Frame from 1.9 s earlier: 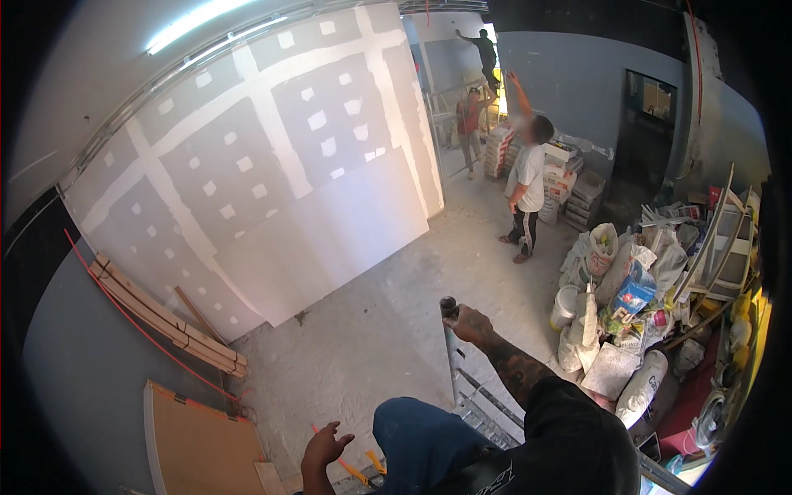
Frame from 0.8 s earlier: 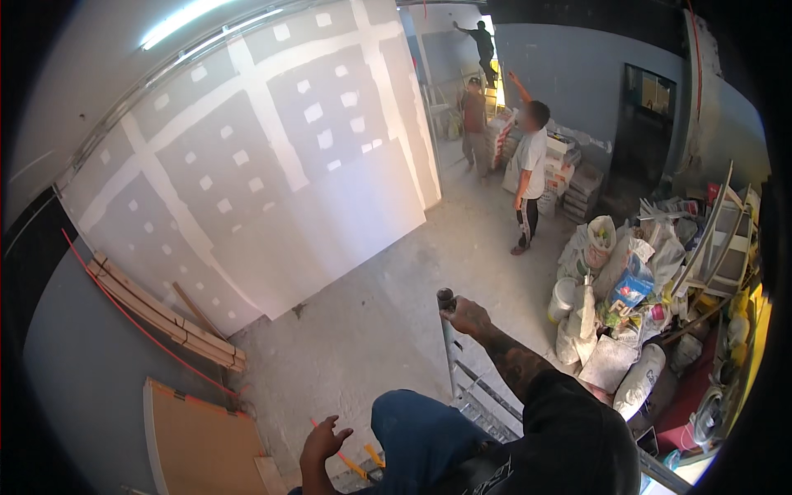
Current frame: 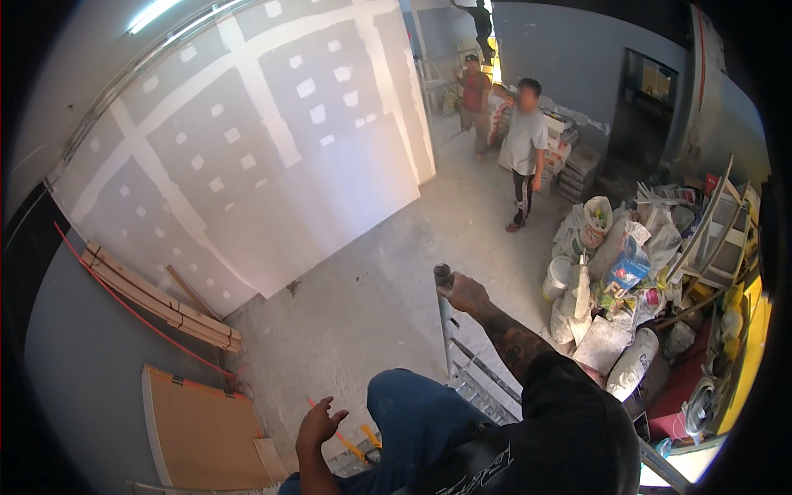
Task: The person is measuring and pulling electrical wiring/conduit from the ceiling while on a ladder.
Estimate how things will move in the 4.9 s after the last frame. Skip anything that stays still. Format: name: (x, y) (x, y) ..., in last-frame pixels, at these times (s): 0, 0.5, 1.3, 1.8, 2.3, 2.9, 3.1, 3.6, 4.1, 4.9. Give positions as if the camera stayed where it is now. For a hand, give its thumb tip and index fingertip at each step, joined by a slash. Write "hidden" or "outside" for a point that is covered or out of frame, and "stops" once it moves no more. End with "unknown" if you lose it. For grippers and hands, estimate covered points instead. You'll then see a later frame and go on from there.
left hand: (347, 414)/(329, 400) (346, 414)/(329, 400) (348, 415)/(330, 400) (347, 415)/(330, 401) (186, 341)/(194, 343) (59, 285)/(69, 288) (47, 330)/(56, 331) (185, 403)/(190, 407) (327, 430)/(306, 418) (332, 443)/(314, 434)
right hand: (438, 290)/(451, 284) (438, 290)/(451, 284) (438, 289)/(450, 283) (442, 290)/(452, 283) (446, 291)/(453, 283) (436, 292)/(450, 289) (433, 295)/(448, 287) (440, 288)/(453, 281) (437, 283)/(441, 264) unknown

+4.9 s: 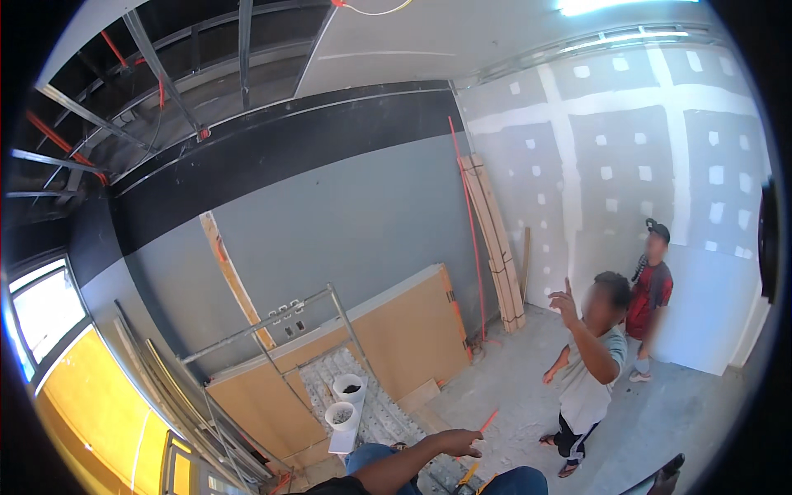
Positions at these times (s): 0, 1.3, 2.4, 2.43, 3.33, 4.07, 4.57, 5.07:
left hand: (481, 457)/(483, 438) (493, 457)/(496, 437) (493, 458)/(501, 435) (495, 457)/(503, 434) (523, 452)/(533, 429) (517, 447)/(525, 427) (518, 446)/(528, 425) (525, 447)/(532, 428)

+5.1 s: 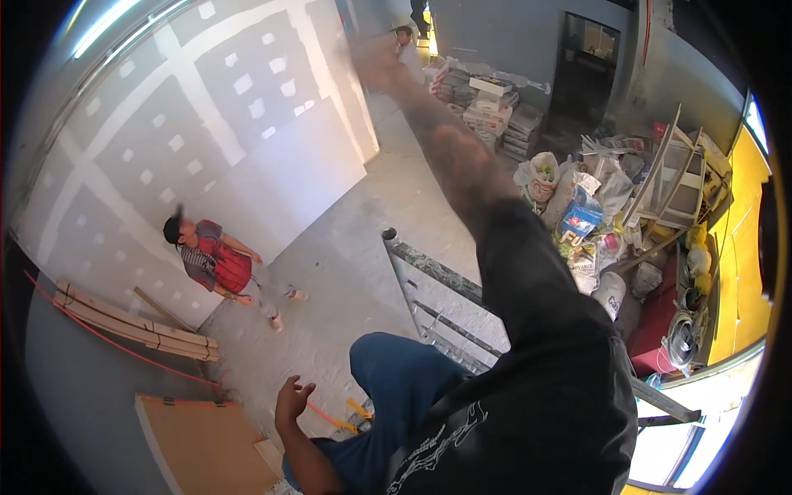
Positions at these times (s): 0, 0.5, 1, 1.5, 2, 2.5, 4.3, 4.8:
left hand: (314, 386)/(297, 378) (306, 391)/(286, 383) (324, 383)/(307, 374) (326, 387)/(308, 377) (329, 384)/(310, 374) (328, 390)/(309, 383) (352, 433)/(332, 430) (355, 427)/(337, 425)
right hand: (365, 52)/(370, 38) (386, 274)/(402, 256) (394, 270)/(404, 256) (393, 270)/(403, 253) (393, 271)/(403, 255) (383, 274)/(399, 264) unknown

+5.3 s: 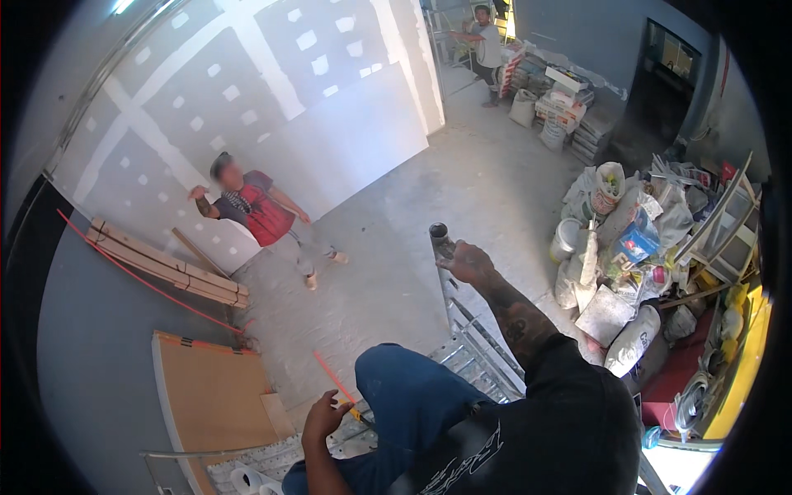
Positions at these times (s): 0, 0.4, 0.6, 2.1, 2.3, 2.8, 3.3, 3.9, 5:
left hand: (353, 405)/(335, 394) (363, 389)/(345, 375) (363, 382)/(345, 368) (362, 374)/(345, 358) (361, 383)/(345, 367) (293, 416)/(275, 403) (284, 437)/(283, 434) (311, 424)/(293, 409) (333, 409)/(317, 398)
right hand: (438, 264)/(459, 255) (436, 267)/(457, 255) (435, 263)/(457, 251) (452, 258)/(457, 240) (446, 261)/(445, 249) (444, 252)/(441, 248) (432, 255)/(450, 251) (428, 267)/(438, 258) (435, 264)/(457, 253)

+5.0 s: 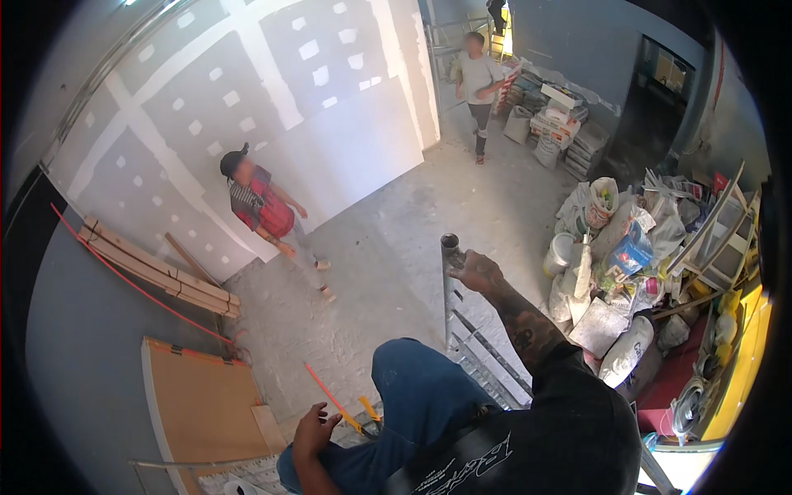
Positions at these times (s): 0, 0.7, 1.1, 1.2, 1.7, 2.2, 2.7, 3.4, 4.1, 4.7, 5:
left hand: (340, 418)/(323, 406) (342, 413)/(325, 403) (347, 411)/(330, 403) (347, 411)/(330, 402) (345, 406)/(329, 398) (346, 406)/(329, 398) (348, 406)/(332, 396) (350, 407)/(333, 397) (357, 405)/(340, 394) (347, 410)/(329, 398) (353, 406)/(336, 397)
right hand: (448, 273)/(468, 263) (448, 273)/(469, 263) (452, 276)/(467, 264) (453, 274)/(471, 262) (453, 272)/(470, 259) (453, 270)/(469, 257) (452, 271)/(469, 259) (454, 269)/(469, 258) (466, 270)/(479, 261) (450, 268)/(465, 257) (460, 265)/(472, 258)

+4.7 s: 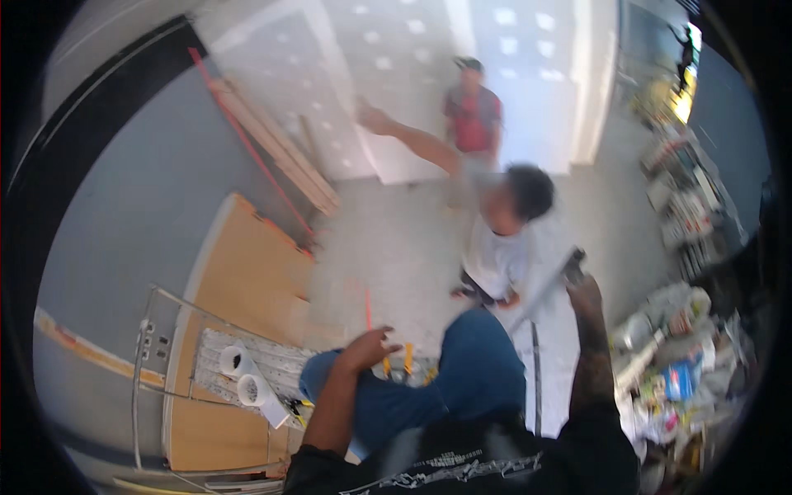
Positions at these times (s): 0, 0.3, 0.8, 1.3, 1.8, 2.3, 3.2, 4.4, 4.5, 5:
left hand: (398, 349)/(388, 331) (405, 350)/(394, 333) (402, 347)/(392, 330) (398, 351)/(387, 333) (369, 354)/(361, 336) (334, 390)/(332, 385) (235, 394)/(242, 402) unknown
right hand: (555, 281)/(570, 280) (563, 285)/(575, 284) (555, 289)/(567, 280) (555, 284)/(573, 286) (560, 283)/(567, 276) (508, 246)/(516, 238) (211, 154)/(228, 148) (581, 111)/(565, 109) (567, 129)/(558, 125) (322, 245)/(354, 223)

